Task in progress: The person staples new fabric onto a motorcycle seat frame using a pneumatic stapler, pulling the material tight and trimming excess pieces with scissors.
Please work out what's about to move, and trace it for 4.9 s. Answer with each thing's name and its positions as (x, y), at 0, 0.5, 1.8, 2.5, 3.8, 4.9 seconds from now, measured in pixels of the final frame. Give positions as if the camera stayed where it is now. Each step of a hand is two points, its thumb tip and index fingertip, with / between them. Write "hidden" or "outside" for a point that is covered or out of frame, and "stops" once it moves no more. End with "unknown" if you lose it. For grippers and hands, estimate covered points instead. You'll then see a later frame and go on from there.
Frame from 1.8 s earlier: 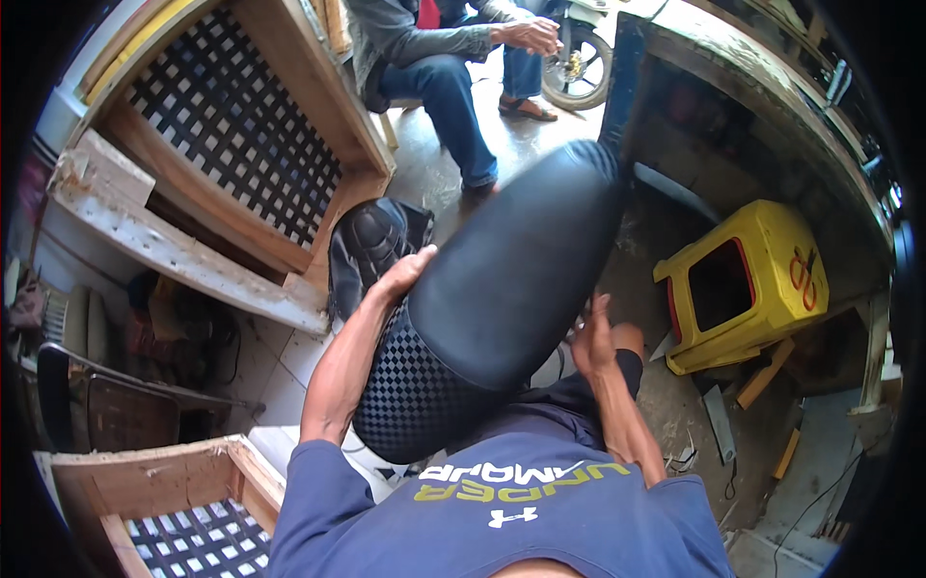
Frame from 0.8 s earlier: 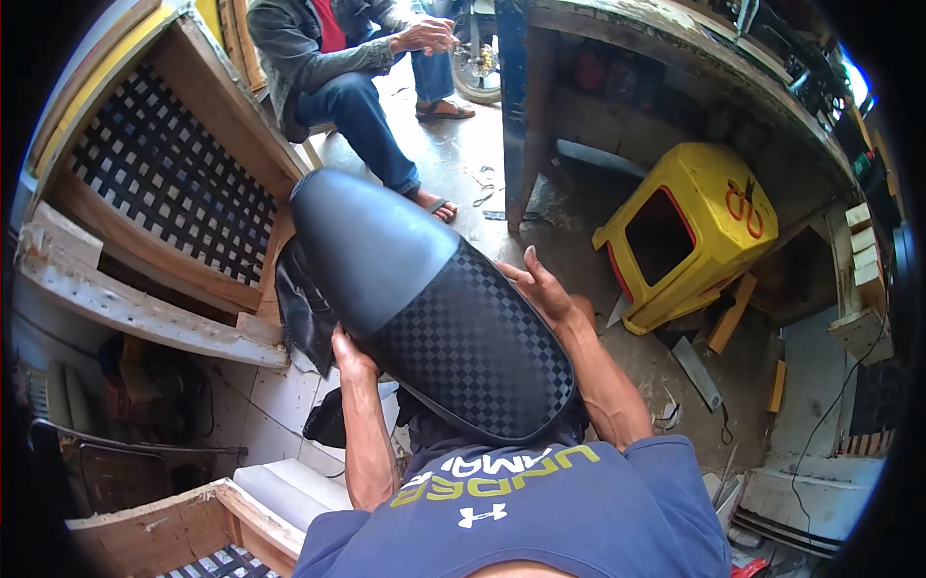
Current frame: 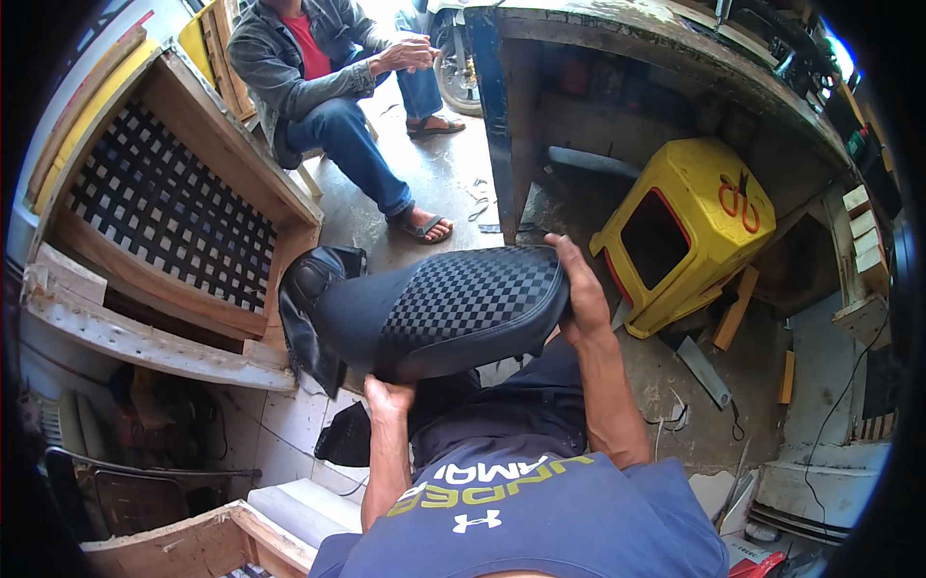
black motorcycle seat with checkered cover: (441, 311) (447, 330) (424, 314) (462, 356) (459, 336) (411, 388)
left hand: (369, 356)/(382, 339) (409, 325)/(411, 329) (207, 316)/(240, 286) (325, 388)/(349, 404) (404, 398)/(413, 410) (339, 380)/(361, 389)
right hand: (562, 241)/(541, 240) (560, 318)/(555, 235) (643, 268)/(632, 289) (587, 246)/(593, 240) (364, 248)/(371, 112) (353, 348)/(363, 345)

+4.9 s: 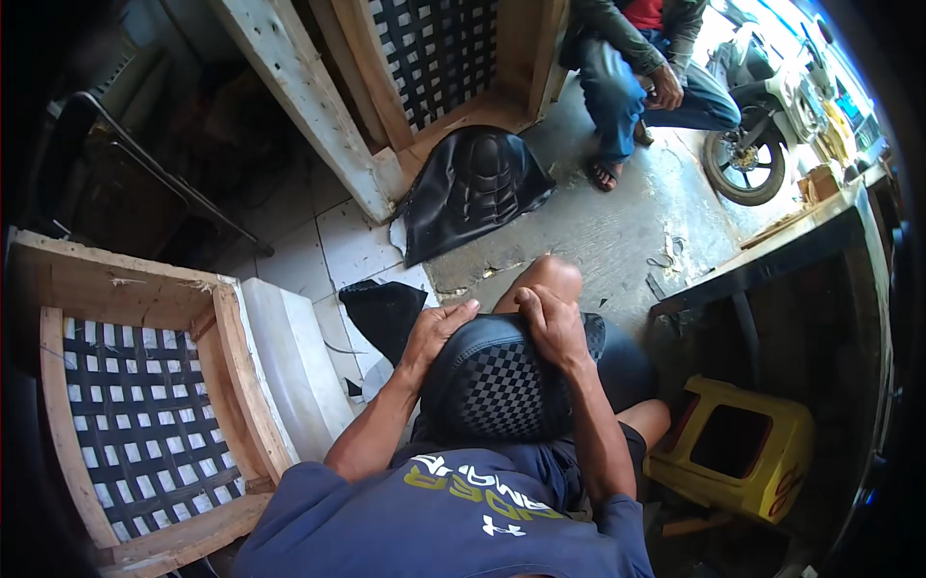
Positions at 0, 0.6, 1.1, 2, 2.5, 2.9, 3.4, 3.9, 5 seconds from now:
black motorcycle seat with checkered cover: (528, 376) (534, 366) (554, 363) (550, 354) (565, 357) (558, 355) (610, 359) (616, 360) (566, 324)
left hand: (472, 299)/(481, 325) (462, 342)/(471, 339) (445, 327)/(464, 332) (475, 356)/(472, 306) (476, 350)/(478, 316) (472, 352)/(473, 325) (489, 393)/(510, 313) (568, 461)/(620, 447) (548, 457)/(572, 442)
right hand: (520, 293)/(521, 292) (460, 308)/(469, 320) (436, 318)/(444, 316) (456, 246)/(463, 266) (470, 310)/(488, 289) (474, 280)/(482, 292) (567, 254)/(570, 279) (698, 407)/(689, 356) (543, 508)/(543, 516)

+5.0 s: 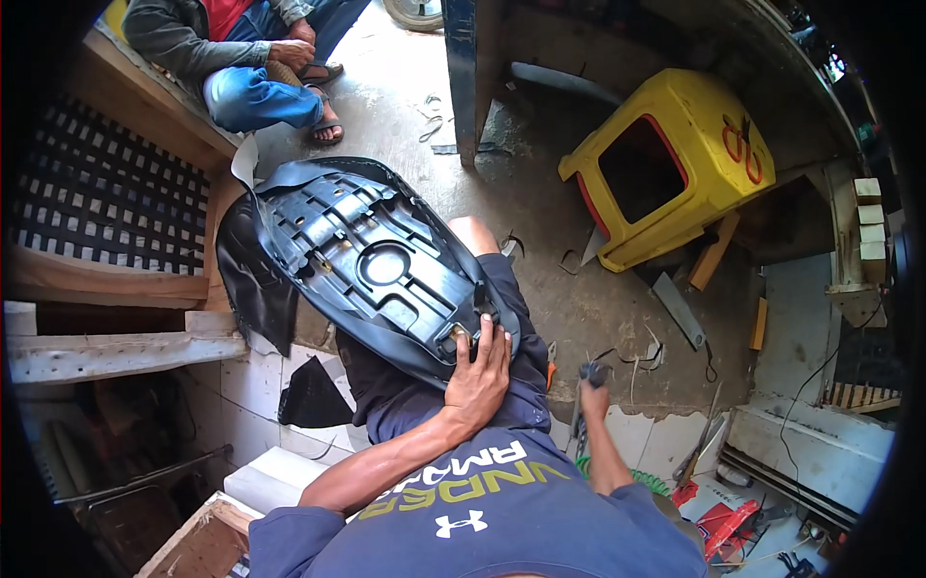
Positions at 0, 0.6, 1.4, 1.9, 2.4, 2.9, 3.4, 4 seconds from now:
blue pneumatic stapler with green hose: (595, 376) (541, 312) (528, 317) (547, 333) (555, 343) (557, 347) (557, 346) (522, 340)
left hand: (499, 368)/(502, 336) (506, 366)/(509, 335) (504, 366)/(506, 336) (487, 364)/(489, 352) (496, 365)/(485, 351) (494, 352)/(484, 343) (505, 355)/(490, 351) (496, 348)/(485, 346)
right hand: (580, 383)/(590, 388) (559, 327)/(560, 314) (551, 334)/(564, 321) (554, 360)/(553, 345) (552, 370)/(553, 356) (566, 369)/(562, 354) (564, 369)/(556, 349) (545, 356)/(543, 342)

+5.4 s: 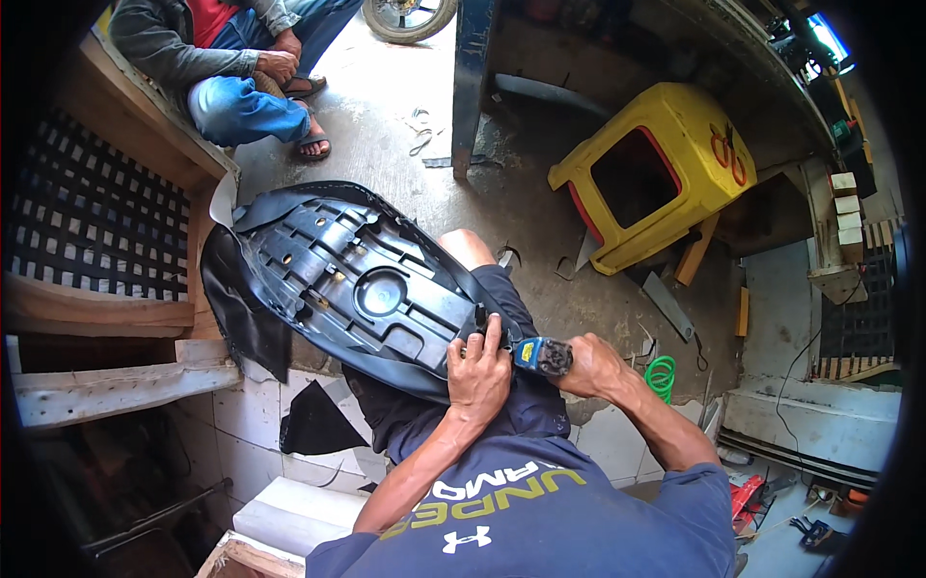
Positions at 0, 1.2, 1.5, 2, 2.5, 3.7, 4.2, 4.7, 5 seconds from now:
black motorcycle seat with checkered cover: (373, 289) (386, 294) (388, 294) (370, 293) (358, 300) (360, 292) (363, 295) stops
blue pneumatic stapler with green hose: (543, 355) (602, 339) (605, 356) stops
orange-handled scissors: (726, 153) (726, 153) (726, 153) (726, 153) (718, 144) (585, 317) (582, 336) (589, 344) (556, 331)
left hand: (504, 358)/(494, 357) (503, 398)/(513, 361) (491, 407)/(510, 357) (496, 390)/(502, 351) (500, 382)/(498, 343) (504, 378)/(497, 337) (502, 381)/(501, 348) (499, 385)/(501, 351) (504, 398)/(507, 369)
right hand: (553, 371)/(559, 362) (590, 358)/(606, 334) (540, 369)/(547, 360) (728, 140)/(731, 140) (709, 140)/(710, 144) (522, 320)/(537, 322) (510, 325)/(523, 328) (528, 312)/(539, 321) (530, 293)/(531, 280)

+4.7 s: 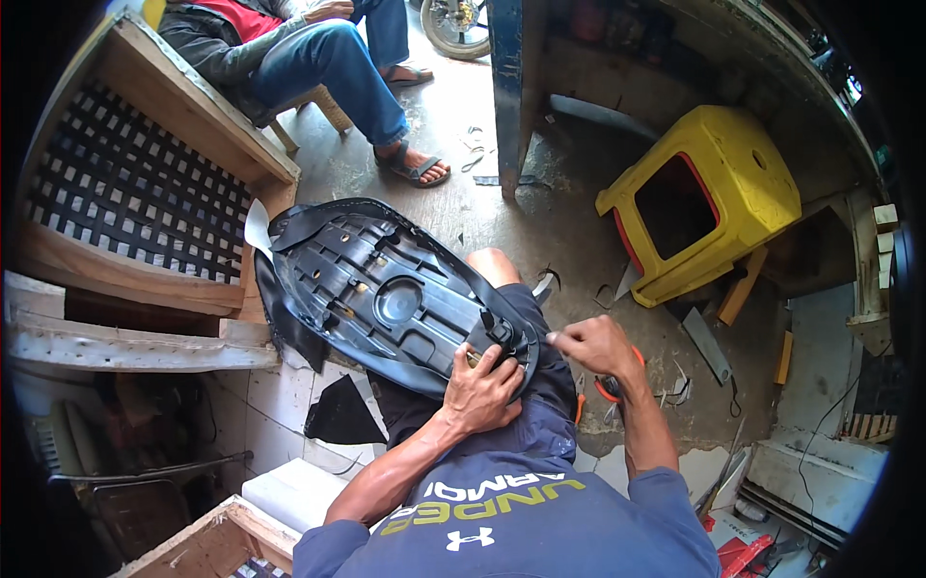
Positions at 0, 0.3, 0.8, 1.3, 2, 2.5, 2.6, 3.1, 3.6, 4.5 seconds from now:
black motorcycle seat with checkered cover: (398, 299) (398, 302) (409, 297) (399, 307) (395, 330) (415, 317) (421, 311) (420, 320) (422, 317) (432, 305)
orange-handled scissors: (611, 376) (581, 358) (582, 352) stops
left hand: (515, 404)/(521, 371) (515, 417)/(520, 389) (413, 366)/(412, 351) (479, 335)/(455, 330) (440, 358)/(419, 367) (489, 323)/(504, 304) (506, 322)/(522, 301) (505, 350)/(537, 332) (513, 363)/(535, 338) (508, 356)/(528, 349)
right hand: (554, 337)/(566, 346) (562, 318)/(566, 304) (514, 315)/(481, 270) (494, 371)/(473, 289) (416, 273)/(403, 255) (474, 251)/(440, 241) (494, 258)/(459, 246) (476, 266)/(441, 253) (477, 272)/(440, 257) (531, 286)/(474, 264)

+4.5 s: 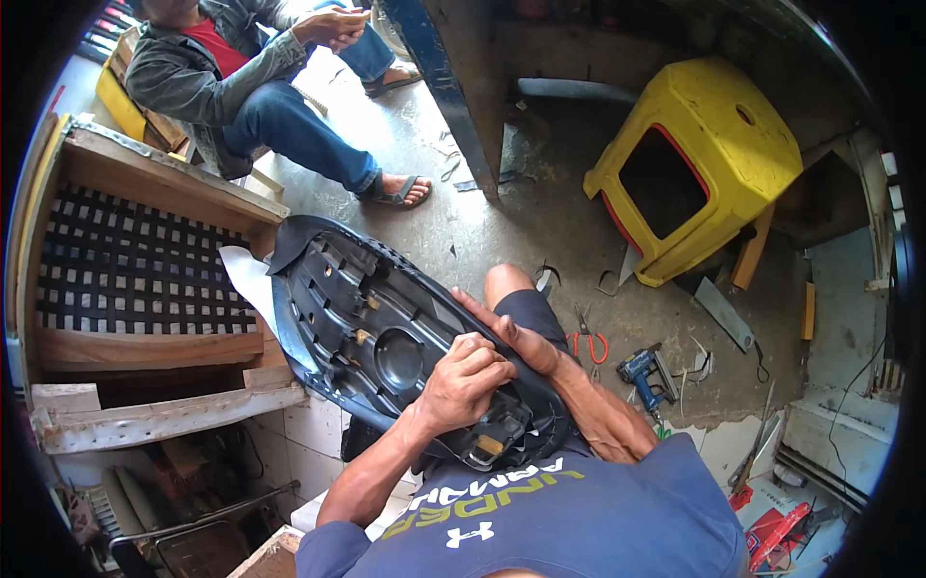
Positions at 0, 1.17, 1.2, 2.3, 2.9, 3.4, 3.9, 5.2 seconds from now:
black motorcycle seat with checkered cover: (412, 347) (386, 347) (387, 345) (383, 349) (378, 342) stops
blue pneumatic stapler with green hose: (645, 377) (588, 341) (577, 351) (565, 395) (546, 381) (586, 298) (466, 286) (586, 334)
left hand: (496, 382)/(512, 374) (462, 403)/(487, 389) (461, 404)/(486, 389) (473, 409)/(494, 400) (475, 399)/(479, 391) (456, 414)/(485, 399) (451, 428)/(501, 405) (456, 393)/(485, 384)
right hand: (502, 316)/(452, 293) (591, 369)/(591, 358) (584, 377)/(582, 363) (572, 414)/(554, 386) (550, 399)/(538, 380) (565, 335)/(571, 321) (453, 307)/(472, 297) (568, 366)/(572, 343)

